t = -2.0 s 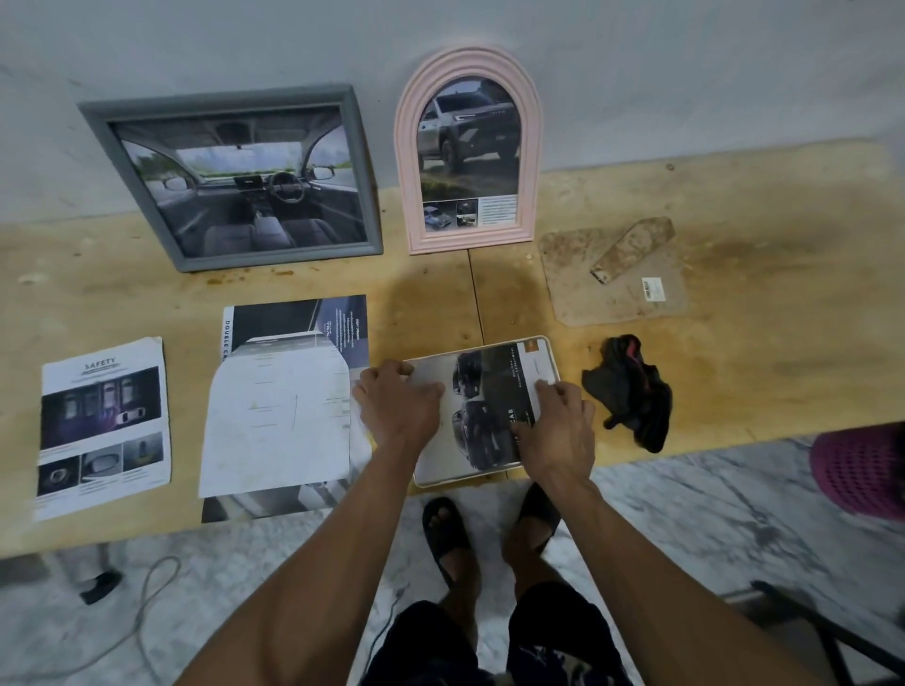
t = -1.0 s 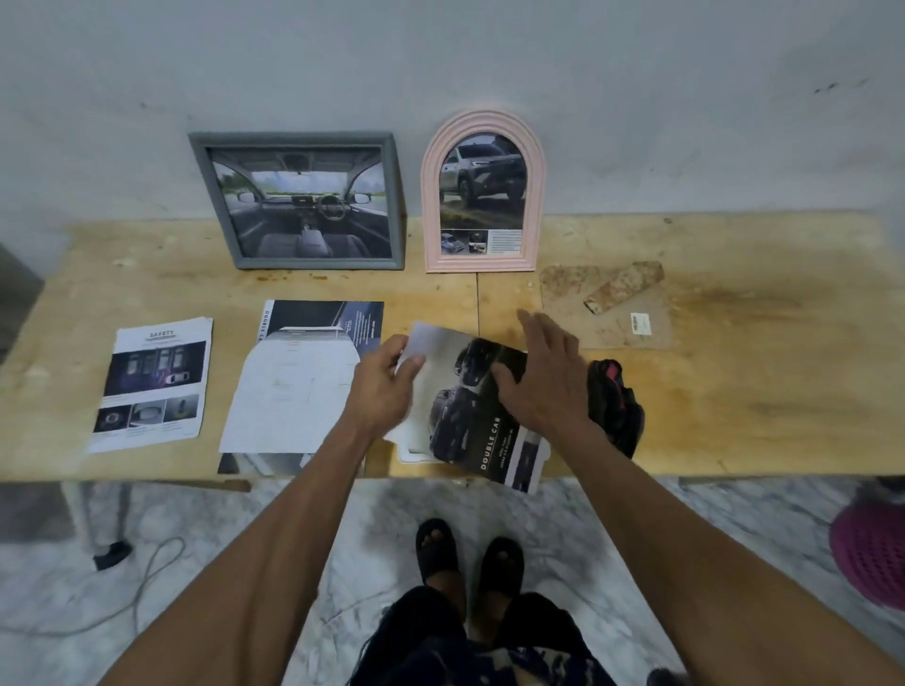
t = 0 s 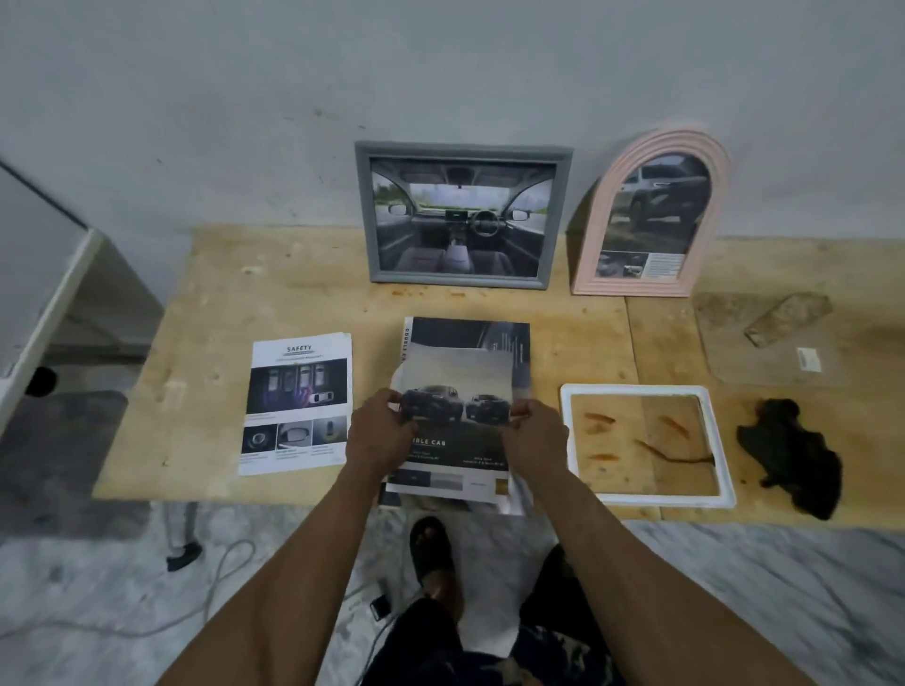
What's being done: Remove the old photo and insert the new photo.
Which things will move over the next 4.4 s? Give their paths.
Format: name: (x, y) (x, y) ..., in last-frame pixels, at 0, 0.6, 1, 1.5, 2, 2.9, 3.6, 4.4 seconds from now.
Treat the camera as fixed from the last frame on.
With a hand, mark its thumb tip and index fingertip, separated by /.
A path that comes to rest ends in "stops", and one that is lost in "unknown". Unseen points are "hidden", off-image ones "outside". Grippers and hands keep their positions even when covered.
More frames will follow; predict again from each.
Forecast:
yellow truck print with Safety page on reverse: (297, 402) (297, 402) (300, 400) (302, 402) (325, 351) (656, 385) (670, 446) (627, 443)
left hand: (418, 427)/(404, 403) (420, 423)/(393, 401) (301, 392)/(273, 386) (273, 399)/(244, 407) (285, 344)/(277, 340) (620, 406)/(594, 376) (598, 442)/(589, 438) (582, 430)/(576, 436)
right hand: (509, 429)/(508, 415) (497, 420)/(503, 409) (393, 397)/(400, 378) (332, 409)/(347, 389) (342, 353)/(379, 342) (740, 400)/(747, 384) (752, 449)/(752, 434) (705, 443)/(709, 426)

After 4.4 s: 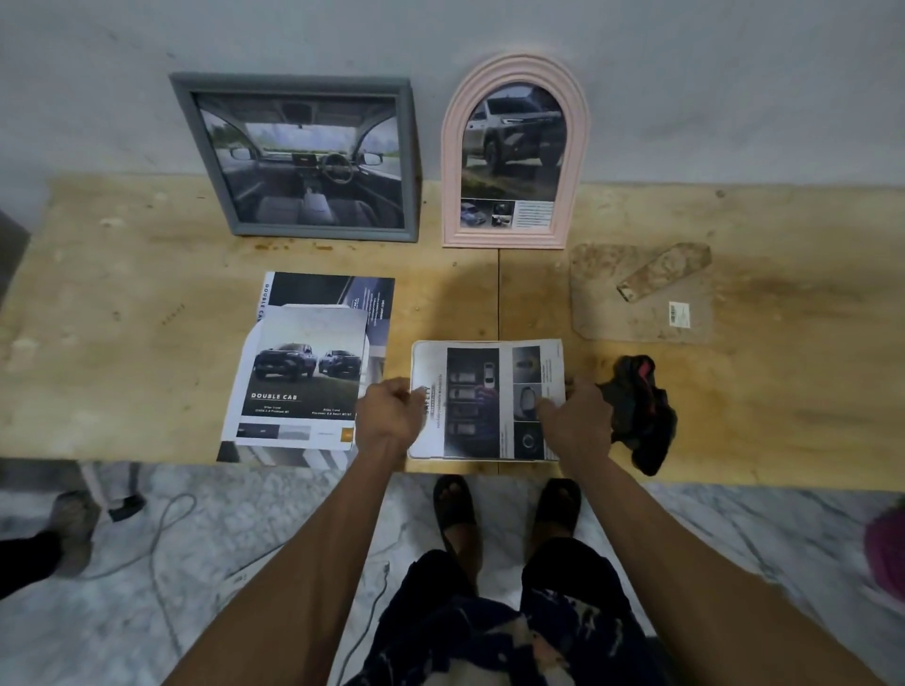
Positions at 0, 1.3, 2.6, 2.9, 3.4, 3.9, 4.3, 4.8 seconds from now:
yellow truck print with Safety page on reverse: (488, 400) (487, 400) (476, 420) stops
brown backing panel with stand: (641, 291) (641, 291) (636, 298) (631, 296) (518, 384) (521, 409) (534, 395) (510, 399)
left hand: (422, 388)/(420, 393) (473, 408)/(417, 358) (626, 273)/(597, 278) (606, 280)/(577, 265) (482, 389)/(450, 369) (435, 391)/(416, 382) (418, 405)/(411, 391) (419, 405)/(409, 390)
right hand: (542, 400)/(553, 383) (528, 391)/(559, 347) (708, 257)/(711, 277) (703, 259)/(719, 272) (549, 354)/(611, 343) (555, 387)/(607, 362) (564, 370)/(615, 348) (539, 378)/(593, 355)

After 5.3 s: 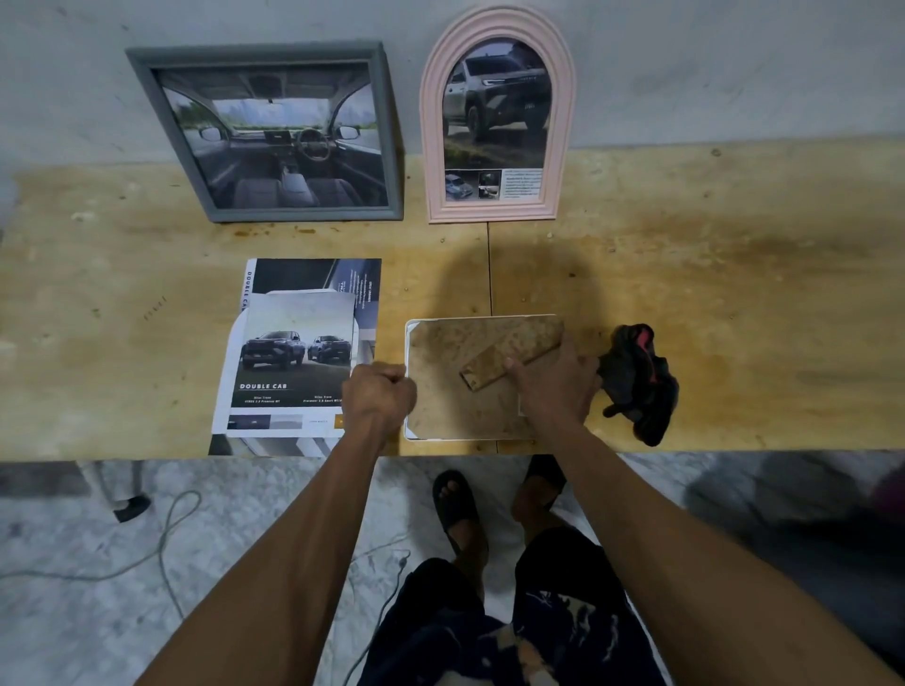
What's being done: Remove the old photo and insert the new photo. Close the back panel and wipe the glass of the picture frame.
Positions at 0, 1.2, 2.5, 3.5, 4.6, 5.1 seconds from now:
white picture frame: (484, 376) (481, 379) (481, 378) (485, 367) (483, 345) (487, 366)
left hand: (401, 383)/(402, 373) (482, 416)/(410, 390) (473, 419)/(438, 341) (415, 362)/(412, 383) (420, 363)/(425, 355) (437, 382)/(439, 376)
right hand: (511, 358)/(567, 330) (518, 415)/(551, 352) (518, 407)/(522, 331) (508, 392)/(527, 355) (539, 350)/(527, 345) (545, 371)/(532, 373)

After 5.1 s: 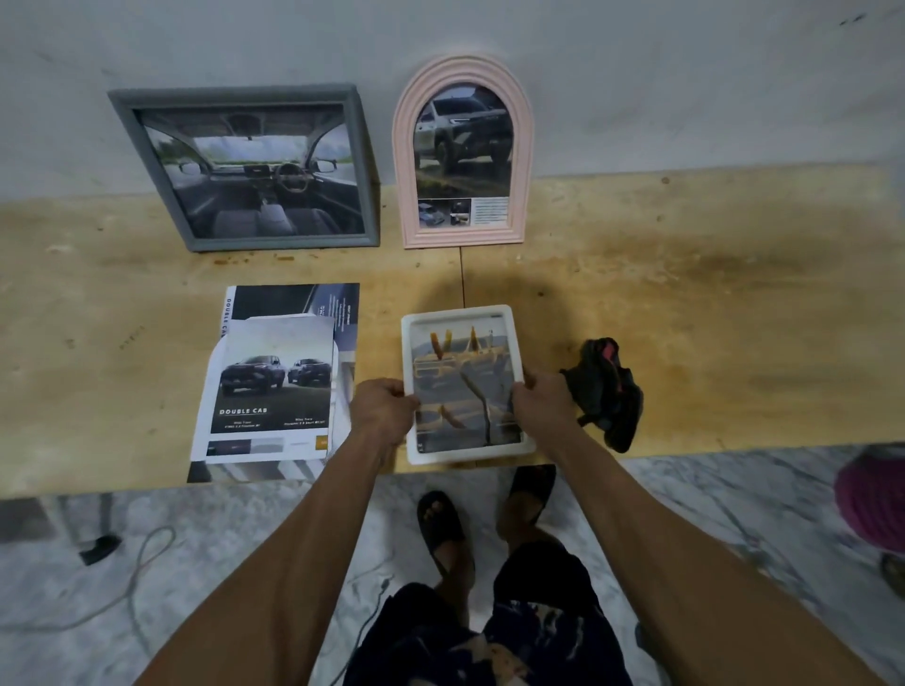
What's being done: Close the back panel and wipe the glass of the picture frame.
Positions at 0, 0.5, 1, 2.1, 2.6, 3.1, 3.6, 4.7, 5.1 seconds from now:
black and red cloth: (605, 392) (605, 392) (595, 366) (486, 326) (470, 328) (433, 334) (433, 368) (491, 370) (491, 399)
left hand: (416, 400)/(418, 394) (415, 396)/(415, 388) (415, 383)/(413, 396) (407, 368)/(397, 337) stops
right hand: (519, 385)/(506, 388) (521, 383)/(519, 368) (579, 380)/(587, 349) (476, 336)/(486, 319) (466, 343)/(466, 318) (428, 341)/(420, 321) (432, 355)/(437, 365) (488, 390)/(490, 360) (497, 425)/(491, 400)

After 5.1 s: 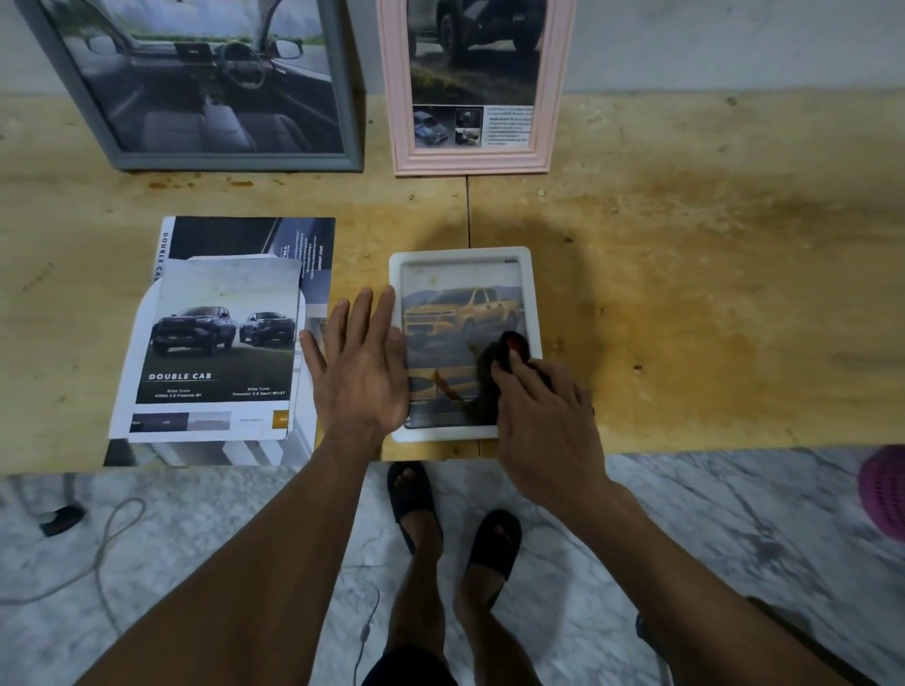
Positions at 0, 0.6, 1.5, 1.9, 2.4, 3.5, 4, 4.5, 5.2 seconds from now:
black and red cloth: (501, 371) (473, 393) (449, 340) (426, 376) (469, 388) (514, 281) (440, 277) (421, 356) (487, 338)
right hand: (508, 404)/(501, 372) (467, 407)/(454, 395) (449, 375)/(442, 335) (432, 401)/(421, 386) (481, 411)/(460, 406) (529, 265)/(521, 247) (444, 281)/(438, 275) (431, 369)/(424, 369) (495, 348)/(487, 339)

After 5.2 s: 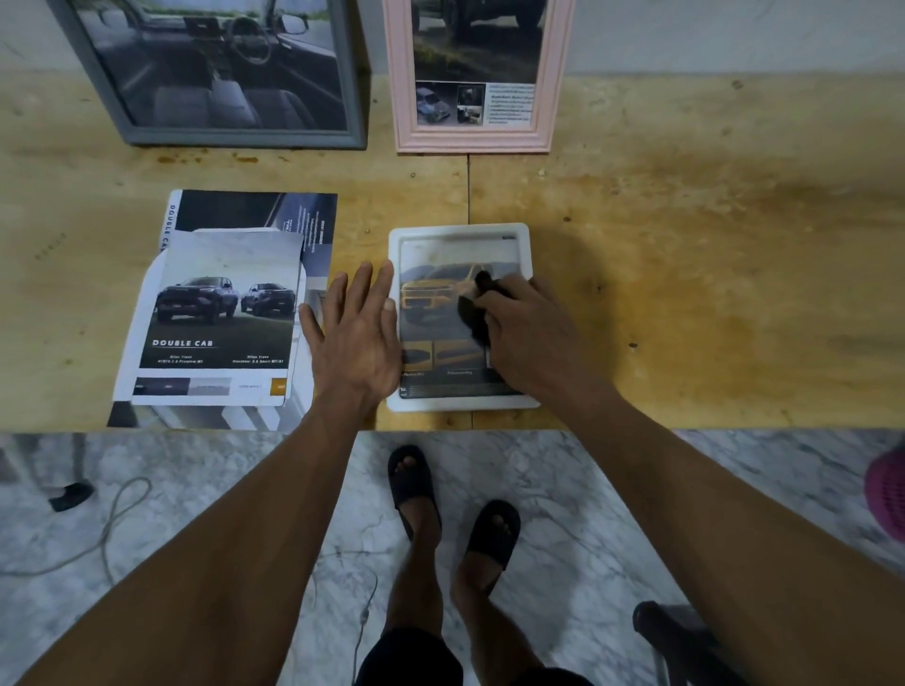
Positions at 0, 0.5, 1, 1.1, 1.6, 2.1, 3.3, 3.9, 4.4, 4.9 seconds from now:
yellow truck print with Safety page on reverse: (461, 315) (461, 315) (461, 315) (461, 315) (461, 315) (464, 316) (573, 233) (625, 92) (765, 39) outside
white picture frame: (461, 315) (461, 316) (463, 316) (463, 316) (463, 316) (462, 316) (552, 232) (601, 120) (721, 78) outside
black and red cloth: (482, 311) (491, 368) (572, 299) (607, 293) (611, 318) (611, 353) stops
left hand: (383, 299)/(381, 261) (385, 299)/(380, 261) (386, 301)/(381, 260) (386, 301)/(381, 261) (387, 301)/(381, 261) (384, 299)/(376, 297) (403, 140)/(452, 241) outside/(533, 80) outside outside
right hand: (490, 321)/(484, 313) (505, 384)/(498, 379) (573, 315)/(574, 313) (619, 300)/(614, 299) (598, 332)/(620, 302) (528, 321)/(535, 314) (732, 179)/(684, 188) (806, 71)/(754, 91) outside/(809, 17) outside

